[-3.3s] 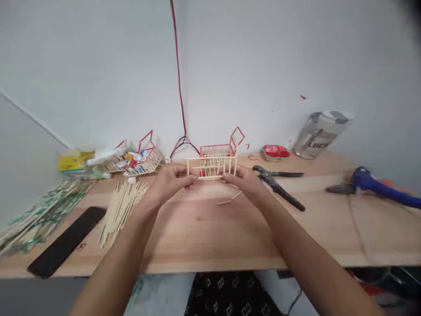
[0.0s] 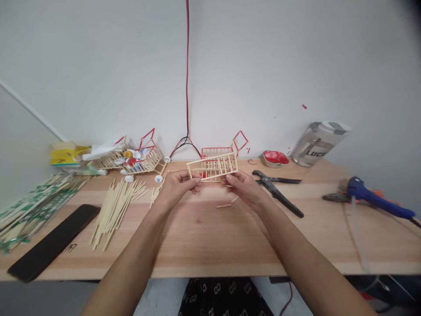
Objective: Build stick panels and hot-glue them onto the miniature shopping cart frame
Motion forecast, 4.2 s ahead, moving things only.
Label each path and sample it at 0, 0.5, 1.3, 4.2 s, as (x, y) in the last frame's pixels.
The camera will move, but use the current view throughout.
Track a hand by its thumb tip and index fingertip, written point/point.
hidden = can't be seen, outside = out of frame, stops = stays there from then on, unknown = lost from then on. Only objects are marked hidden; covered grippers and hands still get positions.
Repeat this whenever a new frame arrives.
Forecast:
blue hot glue gun: (367, 193) (367, 193) (367, 193) (398, 167)
right hand: (225, 176)/(224, 176) (223, 177)/(224, 178) (223, 177)/(224, 177) (371, 182)/(367, 183)

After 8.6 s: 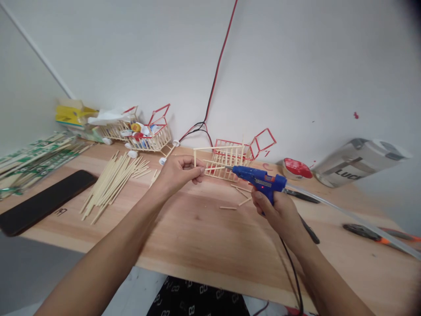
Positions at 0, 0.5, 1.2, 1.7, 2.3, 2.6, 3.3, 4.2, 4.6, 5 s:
wooden stick side panel: (218, 157) (218, 157) (218, 157) (220, 158) (221, 159) (219, 157) (223, 175) stops
blue hot glue gun: (262, 181) (265, 181) (267, 180) (262, 180) (260, 181) (267, 180) (284, 177) (267, 188) stops
left hand: (207, 169)/(205, 169) (206, 169)/(204, 169) (205, 170)/(204, 169) (206, 170)/(205, 169) (207, 171)/(206, 170) (206, 168)/(205, 168) (205, 175)/(203, 177) (203, 179)/(203, 179) stops
right hand: (253, 191)/(254, 197) (255, 191)/(256, 200) (256, 190)/(257, 199) (254, 191)/(259, 204) (253, 192)/(256, 203) unknown

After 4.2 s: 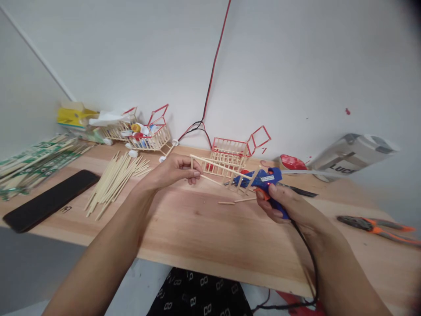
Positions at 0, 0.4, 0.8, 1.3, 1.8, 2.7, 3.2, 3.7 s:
wooden stick side panel: (222, 174) (222, 172) (222, 173) (220, 171) (220, 171) (218, 168) (217, 169) (205, 150)
blue hot glue gun: (262, 182) (262, 180) (261, 181) (263, 180) (264, 179) (267, 178) (264, 179) (276, 175)
left hand: (201, 174)/(201, 175) (202, 175)/(201, 175) (202, 175)/(202, 176) (202, 174)/(200, 174) (202, 173)/(200, 174) (200, 170)/(198, 172) (201, 171)/(199, 172) (194, 160)/(191, 160)
right hand: (266, 186)/(260, 200) (265, 185)/(260, 199) (264, 185)/(258, 199) (267, 184)/(262, 197) (267, 184)/(262, 197) (270, 183)/(265, 195) (268, 184)/(264, 197) (278, 180)/(271, 192)

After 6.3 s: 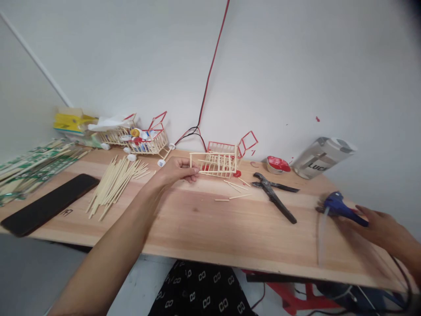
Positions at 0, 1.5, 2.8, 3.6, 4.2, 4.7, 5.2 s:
wooden stick side panel: (213, 163) (210, 160) (202, 150) (206, 147) (207, 150) (195, 143) (192, 141)
short wooden stick: hidden (238, 155) (256, 170) (214, 174) (200, 175) (191, 169) (190, 168)
left hand: (202, 170)/(199, 170) (199, 167)/(197, 167) (196, 161)/(193, 161) (198, 160)/(195, 161) (199, 163)/(198, 164) (191, 155)/(188, 156) (187, 154)/(186, 154)

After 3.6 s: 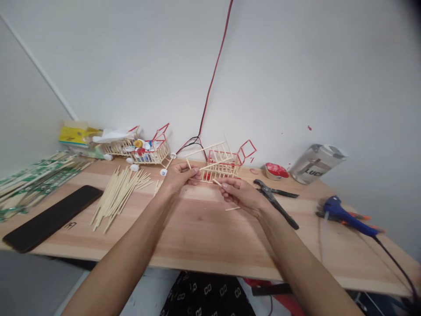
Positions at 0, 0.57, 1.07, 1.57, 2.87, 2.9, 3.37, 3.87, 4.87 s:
wooden stick side panel: (209, 156) (210, 159) (198, 153) (195, 151) (191, 149) stops
short wooden stick: (218, 183) (204, 184) (195, 177) (193, 177) stops
left hand: (202, 169)/(199, 170) (203, 172)/(201, 172) (195, 165)/(192, 165) (191, 164)/(190, 163) (186, 161)/(185, 162) stops
right hand: (222, 185)/(217, 183) (212, 193)/(215, 198) (276, 193)/(271, 192) (315, 191)/(323, 199) unknown

